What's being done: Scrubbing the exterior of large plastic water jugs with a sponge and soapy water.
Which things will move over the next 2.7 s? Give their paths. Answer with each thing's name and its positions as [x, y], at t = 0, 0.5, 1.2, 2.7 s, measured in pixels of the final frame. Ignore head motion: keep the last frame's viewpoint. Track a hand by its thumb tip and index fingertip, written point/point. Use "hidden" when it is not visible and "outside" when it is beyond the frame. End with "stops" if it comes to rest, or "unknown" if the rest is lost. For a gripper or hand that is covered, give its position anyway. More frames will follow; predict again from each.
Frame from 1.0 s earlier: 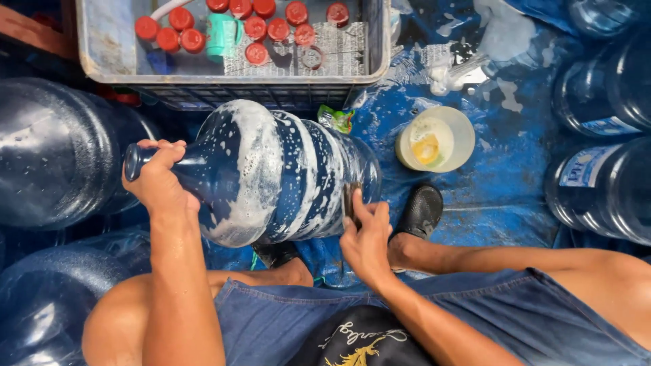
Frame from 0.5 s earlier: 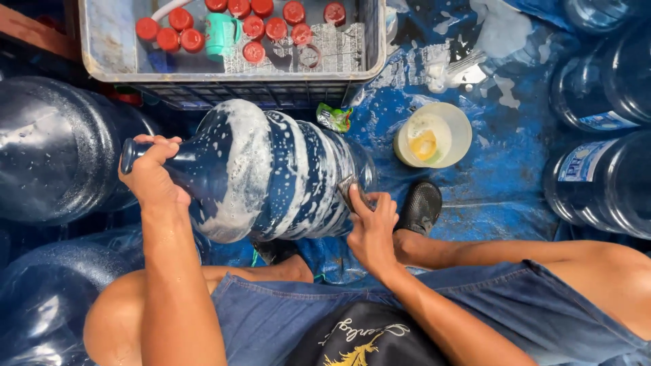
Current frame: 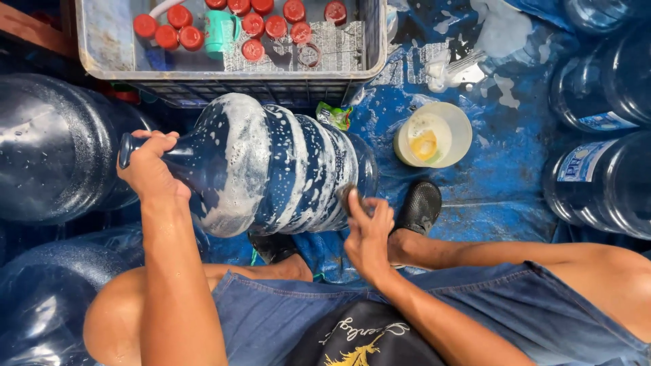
soapy blue water jug: [262, 167] [265, 167] [251, 156] [262, 173]
dark scrubbing sponge: [346, 199] [355, 195] [345, 140] [351, 151]
left hand: [164, 143]/[146, 138] [185, 143]/[154, 133] [180, 128]/[147, 131] [206, 145]/[174, 136]
right hand: [354, 223]/[349, 192] [358, 216]/[353, 186] [345, 159]/[348, 131] [352, 165]/[349, 142]

